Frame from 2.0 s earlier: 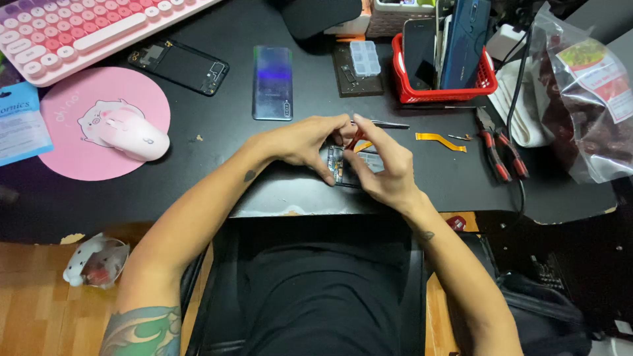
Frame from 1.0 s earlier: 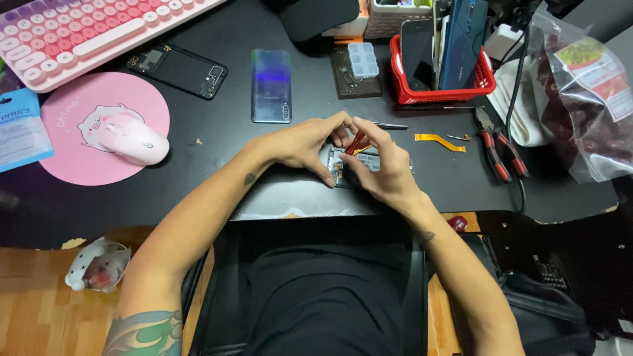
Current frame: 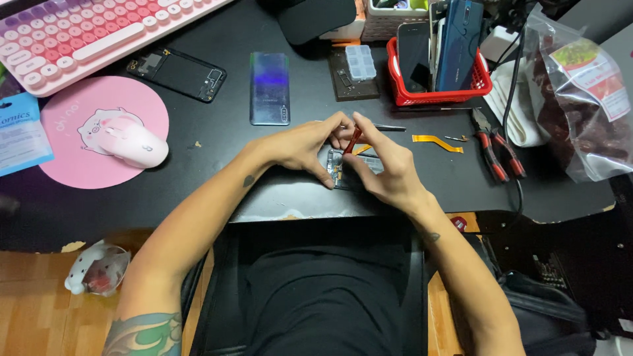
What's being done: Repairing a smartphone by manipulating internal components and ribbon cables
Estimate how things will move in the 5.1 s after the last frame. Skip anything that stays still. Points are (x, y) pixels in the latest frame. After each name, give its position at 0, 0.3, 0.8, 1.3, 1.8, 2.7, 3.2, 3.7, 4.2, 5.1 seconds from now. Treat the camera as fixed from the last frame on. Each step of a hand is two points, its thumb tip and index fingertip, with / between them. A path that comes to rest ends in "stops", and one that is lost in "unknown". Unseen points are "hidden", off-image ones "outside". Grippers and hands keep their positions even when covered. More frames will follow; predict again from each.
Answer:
right hand: (347, 152)/(356, 114) (343, 155)/(357, 120) (353, 148)/(354, 123) (350, 148)/(350, 129) (349, 147)/(352, 130) (356, 146)/(354, 123) (349, 148)/(349, 128) stops

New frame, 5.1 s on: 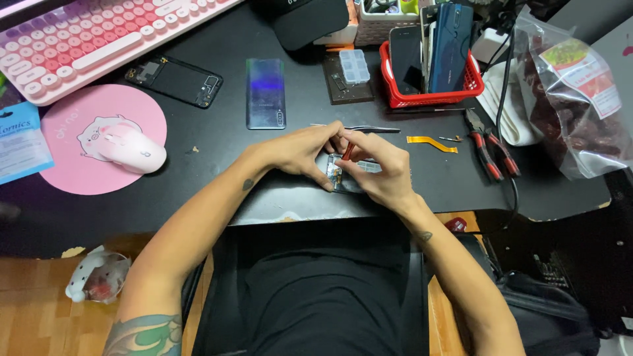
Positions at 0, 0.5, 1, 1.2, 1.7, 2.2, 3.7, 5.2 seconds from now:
red precision screwdriver: (347, 152) (351, 150) (349, 153) (348, 154) (387, 121) (404, 151) (404, 140) (404, 140)
orange ribbon cable: hidden hidden hidden hidden (360, 151) (357, 150) (345, 173) (351, 173)
left hand: (332, 195)/(342, 148) (329, 193)/(339, 147) (330, 193)/(340, 148) (331, 194)/(341, 148) (322, 197)/(332, 156) (338, 169)/(337, 140) (335, 179)/(329, 160) (330, 190)/(327, 166)
right hand: (339, 159)/(344, 130) (343, 161)/(350, 125) (340, 164)/(346, 129) (339, 162)/(343, 131) (396, 139)/(386, 120) (415, 159)/(413, 152) (363, 175)/(360, 175) (372, 175)/(368, 174)

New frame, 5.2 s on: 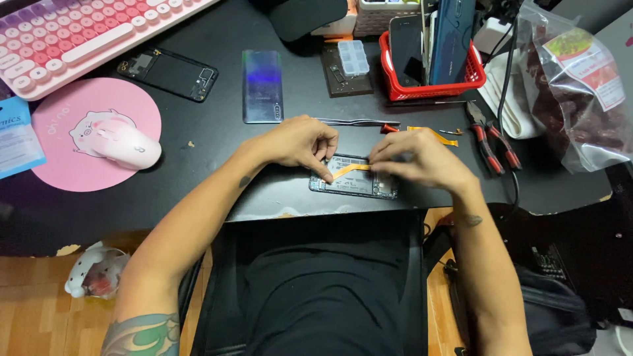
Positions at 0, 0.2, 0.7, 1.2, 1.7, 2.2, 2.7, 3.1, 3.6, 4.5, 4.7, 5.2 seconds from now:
left hand: (329, 186)/(326, 160) (330, 186)/(326, 160) (331, 185)/(325, 160) (332, 185)/(326, 161) (333, 184)/(325, 160) (332, 185)/(325, 160) (329, 182)/(327, 162) (326, 185)/(326, 162) (337, 122)/(337, 121) (337, 155)/(333, 143) (335, 179)/(325, 158) (341, 171)/(330, 153)
right hand: (371, 170)/(367, 168) (401, 150)/(392, 150) (391, 177)/(385, 174) (387, 180)/(381, 176) (387, 181)/(382, 179) (391, 175)/(392, 181) (395, 174)/(392, 183) (398, 177)/(391, 186) (396, 179)/(387, 186) (399, 177)/(392, 186) (402, 175)/(388, 186) (399, 173)/(385, 184)

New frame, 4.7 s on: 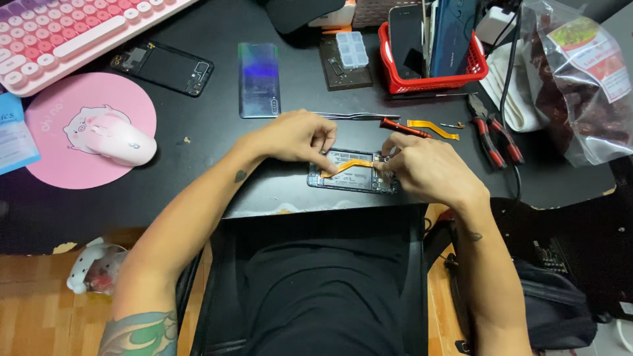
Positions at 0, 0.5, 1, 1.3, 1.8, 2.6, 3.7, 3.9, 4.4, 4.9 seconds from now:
orange ribbon cable: (349, 163) (348, 164) (365, 164) (368, 162) (367, 162) (365, 157) (358, 162) (361, 149) (363, 153) (362, 157)
left hand: (333, 174)/(323, 153) (339, 166)/(328, 147) (360, 170)/(362, 167) (351, 166)/(356, 165) (358, 162)/(376, 147) (359, 160)/(378, 145) (368, 155)/(367, 156) (367, 148)/(366, 151) (368, 150)/(372, 148) (367, 155)/(368, 154)
right hand: (401, 170)/(388, 181) (399, 168)/(384, 179) (399, 166)/(382, 169) (398, 167)/(380, 169) (401, 166)/(387, 170) (401, 167)/(388, 172) (389, 137)/(378, 138) (387, 131)/(376, 136) (382, 137)/(377, 137) (378, 140)/(372, 141)

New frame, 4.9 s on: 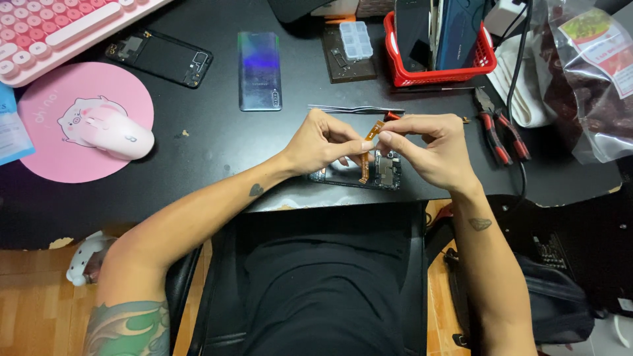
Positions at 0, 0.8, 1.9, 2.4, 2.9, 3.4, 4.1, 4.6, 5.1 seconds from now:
opened smartphone body: (356, 170) (356, 170) (347, 174) (344, 172) (343, 172) (343, 172) (339, 171) (342, 162) (330, 162)
orange ribbon cable: (365, 152) (348, 158) (344, 160) (345, 156) (345, 157) (345, 157) (344, 158) (340, 154) (327, 159)
left hand: (370, 149)/(372, 149) (357, 152)/(348, 168) (336, 150)/(319, 155) (334, 145)/(319, 156) (335, 147)/(316, 156) (336, 148)/(316, 157) (341, 157)/(322, 156) (317, 168)/(326, 154) (316, 168)/(322, 151)
right hand: (383, 135)/(376, 136) (375, 159)/(368, 158) (356, 200)/(351, 161) (351, 194)/(352, 164) (351, 194)/(350, 164) (351, 194)/(350, 168) (344, 186)/(348, 166) (366, 178)/(361, 156) (332, 183)/(325, 167)

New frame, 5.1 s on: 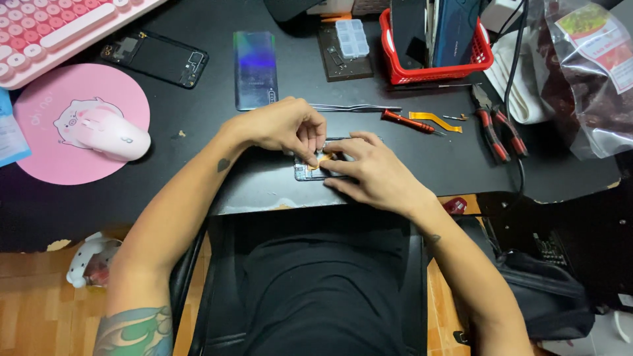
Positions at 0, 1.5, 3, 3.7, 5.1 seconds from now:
opened smartphone body: (326, 161) (346, 152) stops
orange ribbon cable: (322, 158) (343, 146) (347, 141) stops
orange ribbon cable: (436, 120) (436, 120) (345, 163) (342, 150) (351, 133)
left hand: (313, 168)/(318, 151) (315, 165)/(312, 132) (325, 167)/(322, 163) (341, 124)/(342, 120) (319, 133)/(310, 126)
right hand: (329, 182)/(321, 167) (434, 116)/(432, 112) (358, 163)/(351, 146) (363, 191)/(349, 168) (383, 129)/(385, 118)

